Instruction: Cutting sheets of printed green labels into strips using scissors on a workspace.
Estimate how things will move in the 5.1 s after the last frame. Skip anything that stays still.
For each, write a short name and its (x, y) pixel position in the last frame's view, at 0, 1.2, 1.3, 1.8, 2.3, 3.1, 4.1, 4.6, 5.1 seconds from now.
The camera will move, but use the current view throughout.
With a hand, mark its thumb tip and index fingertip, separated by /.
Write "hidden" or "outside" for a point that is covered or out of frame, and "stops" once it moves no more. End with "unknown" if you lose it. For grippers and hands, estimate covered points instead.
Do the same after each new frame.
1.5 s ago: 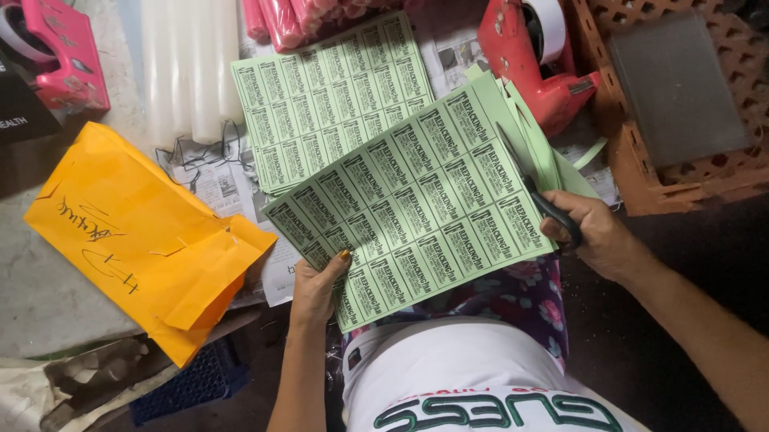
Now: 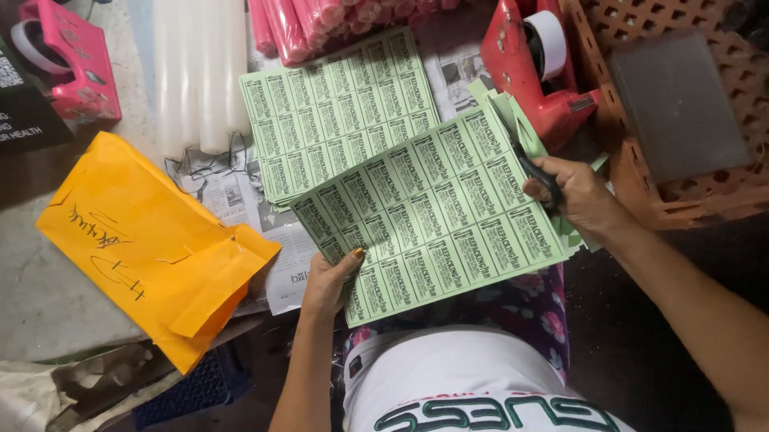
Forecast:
black-handled scissors: (523, 158) (542, 233) (529, 230) (429, 251) stops
green printed label sheet: (427, 216) (351, 114) (348, 116) (339, 124) stops
left hand: (363, 257)/(359, 246) (300, 128)/(267, 134) (297, 132)/(255, 129) (262, 303)/(270, 304) (198, 253)/(204, 252) (212, 253)/(213, 251) stops
right hand: (512, 176)/(509, 169) (531, 278)/(530, 246) (517, 276)/(518, 245) (434, 299)/(426, 258) (436, 294)/(433, 253) (433, 291)/(432, 254) (428, 290)/(426, 256) (432, 288)/(428, 258) (435, 287)/(432, 258)

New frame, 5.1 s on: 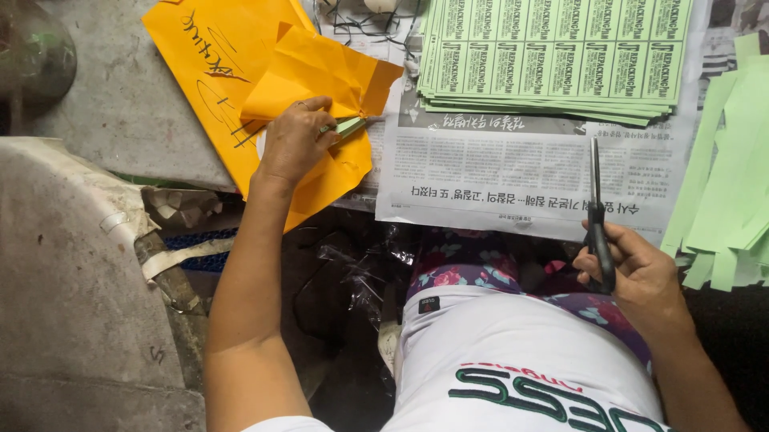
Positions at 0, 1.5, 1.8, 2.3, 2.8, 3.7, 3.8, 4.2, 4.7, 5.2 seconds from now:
black-handled scissors: (596, 214) (592, 216) (594, 205) (620, 167) (635, 169) (663, 181) (669, 177) (721, 163) (756, 223) (728, 253)
green printed label sheet: (348, 127) (349, 138) (381, 189) (496, 176) (503, 184) (526, 222) (533, 220) (554, 185) (504, 146) (518, 106)
left hand: (333, 136)/(331, 131) (342, 163)/(346, 167) (461, 179)/(466, 173) (594, 125)/(594, 131) (397, 212)/(398, 221) (436, 265)/(438, 253) (444, 266)/(442, 249) (444, 234)/(446, 228) (421, 200)/(372, 192) (431, 172)/(392, 162)
right hand: (585, 262)/(586, 228) (582, 263)/(584, 231) (573, 249)/(580, 217) (612, 212)/(632, 174) (608, 213)/(633, 182) (654, 230)/(670, 181) (660, 228)/(674, 182) (678, 218)/(716, 174) (738, 280)/(741, 245) (746, 304)/(699, 263)

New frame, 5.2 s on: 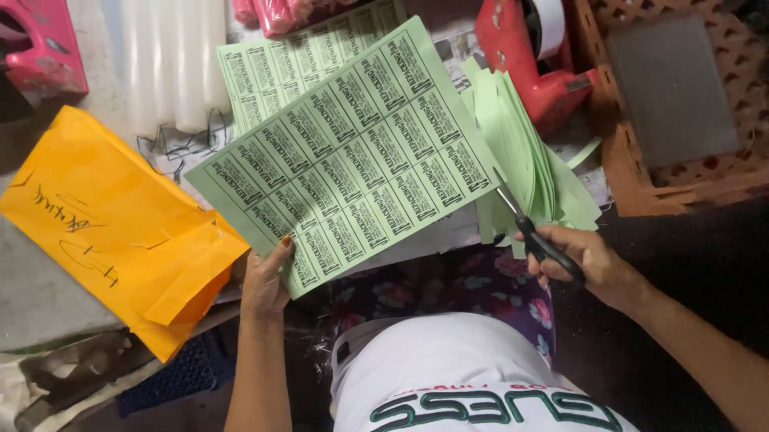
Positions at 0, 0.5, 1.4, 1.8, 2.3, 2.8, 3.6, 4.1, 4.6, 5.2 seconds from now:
black-handled scissors: (524, 224) (519, 214) (513, 219) (516, 218) (524, 219) (523, 215) (525, 206) (523, 205) (522, 196) (520, 175)
green printed label sheet: (348, 160) (354, 159) (352, 174) (359, 177) (366, 183) (373, 192) (386, 199) (386, 199) (390, 205) (395, 207)
left hand: (289, 242)/(266, 242) (290, 243)/(286, 230) (292, 254)/(289, 239) (299, 256)/(296, 241) (299, 253)/(297, 239) (303, 252)/(302, 239) (311, 259)/(311, 242) (318, 256)/(321, 244) (319, 261)/(320, 251) (322, 266)/(323, 252)
right hand: (544, 263)/(517, 238) (528, 255)/(515, 229) (524, 260)/(512, 238) (522, 262)/(512, 242) (525, 255)/(513, 236) (523, 252)/(512, 237) (538, 236)/(524, 226) (526, 240)/(515, 232) (517, 224)/(509, 218) (527, 210)/(516, 203)

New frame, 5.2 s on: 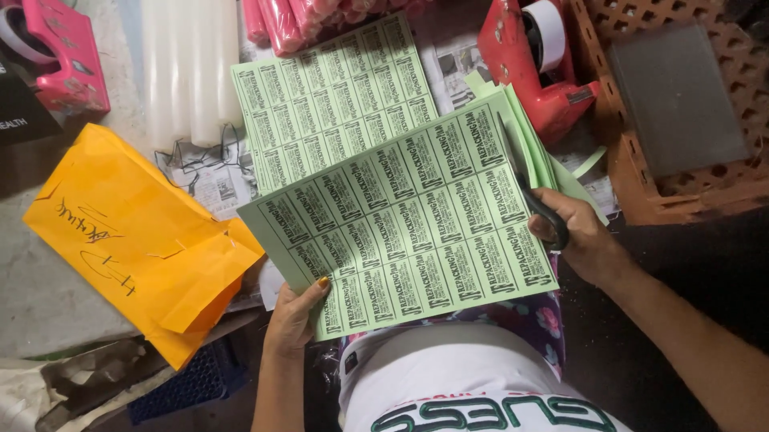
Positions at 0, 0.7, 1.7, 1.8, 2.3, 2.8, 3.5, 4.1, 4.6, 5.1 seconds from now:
black-handled scissors: (524, 186) (528, 177) (515, 163) (512, 159) (508, 147) (378, 115) (414, 119) (434, 165) (458, 232) (491, 254)
green printed label sheet: (401, 218) (407, 227) (410, 223) (413, 221) (409, 224) (372, 249) (329, 179) (349, 222) (342, 228) (331, 251)
left hand: (330, 277)/(331, 263) (332, 280)/(329, 256) (335, 282)/(335, 265) (339, 274)/(340, 259) (340, 271)/(340, 255) (297, 267)/(307, 271) (236, 267)/(290, 231) (328, 282)/(327, 278) (308, 298)/(305, 301) (287, 300)/(282, 294)
right hand: (532, 221)/(521, 214) (534, 203)/(524, 202) (518, 190)/(512, 186) (516, 182)/(514, 187) (510, 171)/(509, 175) (391, 183)/(381, 108) (383, 143)/(400, 134) (406, 194)/(427, 182) (461, 275)/(460, 242) (511, 289)/(489, 270)

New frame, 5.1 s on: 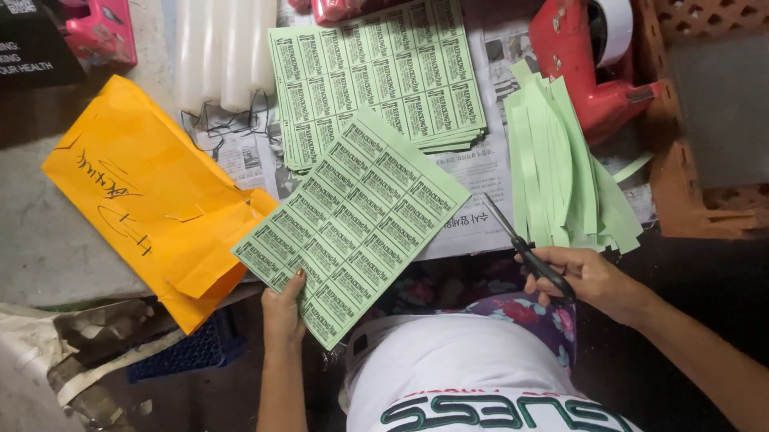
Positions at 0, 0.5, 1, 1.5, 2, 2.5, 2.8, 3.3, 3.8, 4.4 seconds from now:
black-handled scissors: (521, 246) (522, 263) (533, 259) (536, 256) (556, 252) (556, 226) (554, 226) (543, 229) (548, 224) (559, 226)
green printed label sheet: (352, 228) (340, 202) (365, 208) (361, 209) (373, 168) (393, 159) (394, 161) (386, 169) (393, 172) (406, 183)
left hand: (305, 273)/(300, 267) (284, 257)/(283, 265) (303, 253)/(291, 247) (315, 260)/(307, 253) (315, 233)/(305, 221) (330, 220)/(322, 215) (330, 222)/(320, 216) (329, 224)/(319, 234) (340, 226)/(328, 209) (348, 232)/(334, 211)
right hand: (541, 283)/(516, 262) (543, 304)/(521, 280) (556, 299)/(528, 275) (569, 277)/(537, 275) (585, 295)/(547, 265) (580, 270)/(546, 241) (577, 269)/(546, 240) (555, 274)/(539, 247) (555, 267)/(542, 243) (556, 263)/(547, 241)

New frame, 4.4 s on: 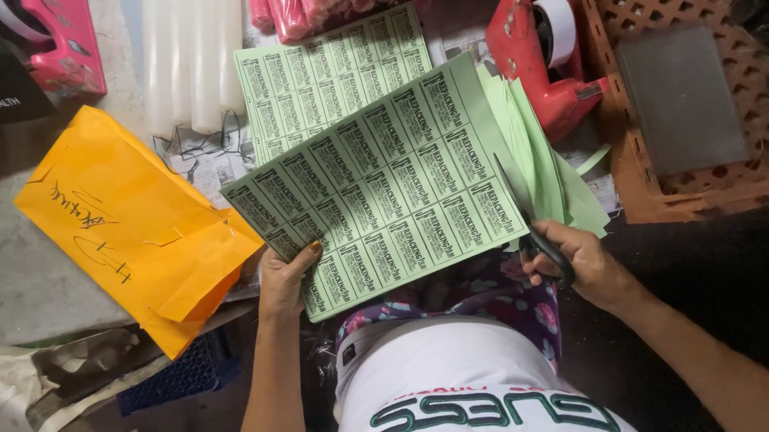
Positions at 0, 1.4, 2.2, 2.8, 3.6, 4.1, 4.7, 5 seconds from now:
black-handled scissors: (529, 222) (531, 206) (532, 187) (532, 178) (529, 167) (521, 158) (520, 138) (515, 125)
green printed label sheet: (379, 192) (400, 204) (405, 202) (409, 197) (415, 208) stops
left hand: (325, 244)/(311, 224) (336, 253)/(328, 236) (342, 247)/(334, 232) (345, 245)/(339, 234) (347, 250)/(341, 242) (349, 248)/(342, 239) (349, 244)/(344, 232) (350, 237)/(344, 224)
right hand: (528, 259)/(519, 238) (541, 233)/(525, 226) (534, 219)/(526, 210) (528, 212)/(524, 198) (524, 194)/(519, 187) (516, 187)/(513, 178) (515, 167)/(513, 165) (505, 151)/(504, 154)

